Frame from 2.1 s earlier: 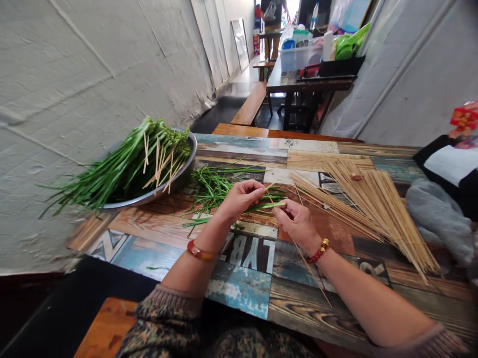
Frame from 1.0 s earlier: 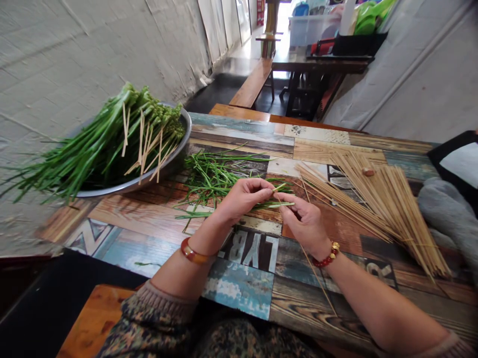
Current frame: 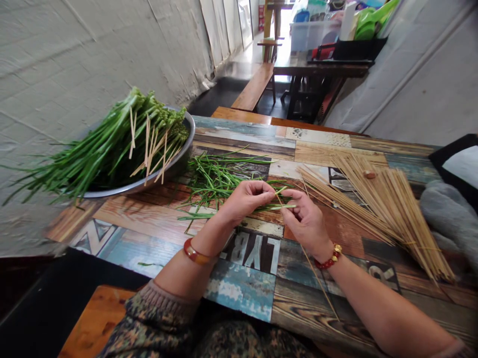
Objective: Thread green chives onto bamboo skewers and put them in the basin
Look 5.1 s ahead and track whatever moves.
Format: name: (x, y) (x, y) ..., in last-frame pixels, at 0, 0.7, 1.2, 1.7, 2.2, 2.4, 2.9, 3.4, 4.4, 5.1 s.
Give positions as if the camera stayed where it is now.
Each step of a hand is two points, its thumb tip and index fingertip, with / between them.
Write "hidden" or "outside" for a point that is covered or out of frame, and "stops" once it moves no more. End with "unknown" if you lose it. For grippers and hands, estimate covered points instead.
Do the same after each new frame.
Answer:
bamboo skewer: (305, 255) (300, 250) (300, 247) (291, 236) (295, 247) (294, 250) (304, 253) (314, 262) (312, 257) (305, 250)
small bunch of green chives: (263, 209) (262, 211) (243, 210) (231, 209) (231, 214) (229, 215) (240, 219) (239, 227) (249, 217) (252, 219)
green chive stalk: hidden hidden hidden hidden hidden hidden hidden (214, 178) (229, 200) (230, 206)
left hand: (278, 196)/(274, 201) (280, 203)/(274, 208) (284, 204)/(281, 210) (274, 190)/(265, 205) (278, 197)/(269, 212) (277, 198)/(271, 212) (278, 221)/(278, 206) (246, 173)/(242, 177) (277, 188)/(272, 189) (276, 196)/(275, 199)
right hand: (282, 210)/(280, 196) (281, 212)/(282, 186) (280, 209)/(283, 185) (277, 212)/(274, 223) (279, 215)/(276, 226) (276, 215)/(275, 224) (281, 204)/(279, 205) (279, 204)/(278, 207) (286, 199)/(281, 202) (283, 207)/(275, 202)

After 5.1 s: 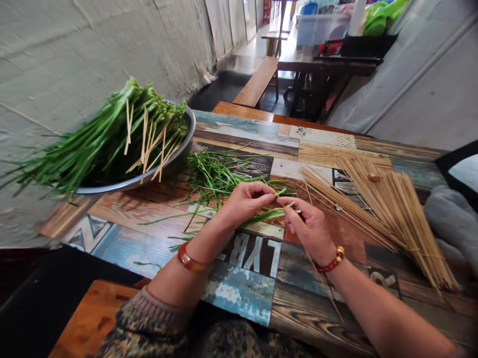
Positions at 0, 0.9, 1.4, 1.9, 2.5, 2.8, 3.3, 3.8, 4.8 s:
bamboo skewer: (307, 255) (309, 258) (310, 258) (305, 253) (306, 255) (307, 256) (305, 259) (310, 265) (300, 312)
small bunch of green chives: (252, 220) (254, 220) (253, 221) (253, 221) (252, 221) (249, 218) (237, 221) (237, 228) (211, 263)
left hand: (280, 198)/(278, 201) (281, 199)/(278, 202) (281, 200)/(278, 204) (280, 202)/(277, 207) (284, 208)/(281, 213) (285, 211)/(283, 214) (283, 205)/(274, 217) (284, 219)/(287, 215) (202, 218)/(205, 213)
right hand: (285, 209)/(277, 203) (286, 210)/(277, 203) (285, 210)/(276, 205) (284, 211)/(283, 191) (284, 209)/(285, 199) (283, 209)/(285, 196) (282, 213)/(283, 222) (284, 207)/(284, 213) (261, 243)/(261, 243)

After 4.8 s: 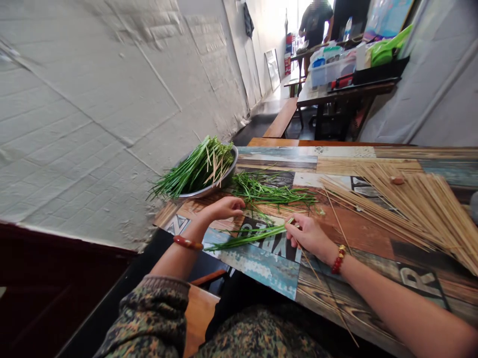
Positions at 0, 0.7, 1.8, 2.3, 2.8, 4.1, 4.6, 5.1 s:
bamboo skewer: (320, 282) (322, 278) (322, 275) (321, 275) (320, 276) (313, 257) (316, 254) (315, 253)
small bunch of green chives: (250, 238) (255, 234) (258, 233) (256, 235) (255, 234) (257, 228) (266, 222) (260, 225)
left hand: (244, 212)/(246, 210) (261, 187)/(265, 179) (265, 185)/(269, 184) (272, 167)/(275, 169) (266, 183)/(265, 183) (268, 191)/(273, 192) (277, 183)/(279, 185) (255, 198)/(256, 200)
right hand: (285, 227)/(285, 229) (285, 225)/(284, 226) (286, 225)/(286, 227) (286, 225)/(286, 227) (285, 225)/(286, 226) (288, 203)/(293, 207) (292, 202)/(293, 205) (292, 202)/(293, 207)

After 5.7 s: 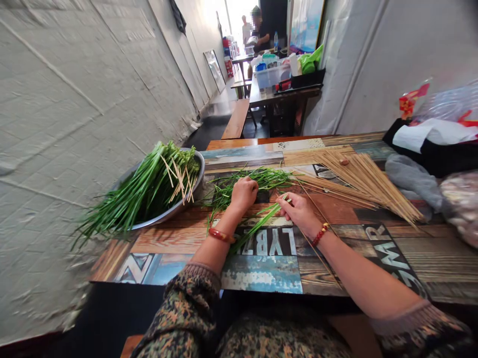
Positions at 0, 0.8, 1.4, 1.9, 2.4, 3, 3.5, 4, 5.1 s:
bamboo skewer: (308, 242) (303, 228) (304, 240) (304, 228) (300, 228) (306, 230) (302, 237) stops
small bunch of green chives: (252, 232) (249, 227) (246, 237) (254, 225) (253, 230) (252, 224) (252, 219) stops
green chive stalk: hidden (230, 213) (226, 211) (240, 213) (240, 213) (232, 205) (238, 212) stops
left hand: (256, 189)/(258, 192) (259, 193)/(258, 197) (263, 190)/(259, 191) (272, 194)/(272, 197) (270, 197)/(271, 198) (265, 190)/(264, 189) (270, 194)/(271, 194) (271, 197)/(272, 199) (271, 197)/(273, 199)
right hand: (277, 200)/(278, 204) (271, 195)/(271, 197) (271, 203)/(272, 208) (276, 200)/(274, 203) (277, 201)/(272, 201) (279, 195)/(274, 195) (274, 200)/(270, 202) stops

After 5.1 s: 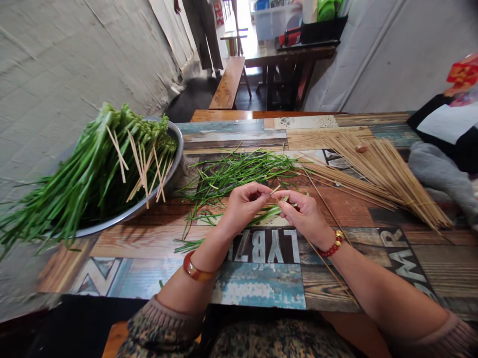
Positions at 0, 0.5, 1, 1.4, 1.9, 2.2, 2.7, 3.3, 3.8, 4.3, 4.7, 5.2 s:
bamboo skewer: (312, 245) (311, 246) (307, 259) (310, 246) (307, 245) (307, 245) (306, 249) (310, 251) (312, 257) stops
small bunch of green chives: (252, 222) (251, 222) (248, 223) (248, 224) (248, 224) (249, 223) (243, 223) (243, 223) (238, 227) (242, 224) stops
left hand: (275, 195)/(276, 198) (276, 196)/(275, 199) (273, 197)/(273, 200) (273, 198)/(271, 202) (273, 199)/(269, 204) (274, 200)/(271, 205) (275, 202)/(276, 208) (272, 201)/(274, 209) (247, 182)/(252, 182) (250, 188)/(251, 189) (248, 184)/(252, 181) (250, 185)/(253, 186)

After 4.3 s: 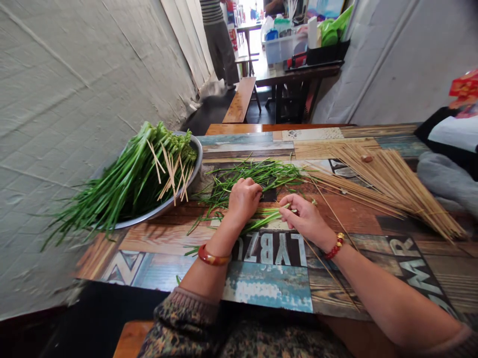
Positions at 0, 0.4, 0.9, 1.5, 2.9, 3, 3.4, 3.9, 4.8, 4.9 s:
bamboo skewer: (317, 256) (315, 256) (315, 257) (315, 251) (316, 250) (317, 250) (316, 250) (317, 248) stops
green chive stalk: hidden (229, 200) (229, 201) (239, 209) stops
left hand: (260, 193)/(261, 194) (258, 188)/(262, 186) (260, 189)/(263, 191) (275, 196)/(276, 199) (279, 199)/(279, 202) (279, 199)/(279, 203) (278, 200)/(281, 203) (278, 199)/(279, 204) stops
right hand: (280, 209)/(280, 206) (280, 210)/(276, 204) (280, 210)/(276, 205) (283, 206)/(278, 200) (285, 206)/(279, 201) (285, 206)/(279, 201) (284, 205)/(279, 202) (284, 206)/(280, 204) (285, 208)/(281, 190) (284, 208)/(281, 192)

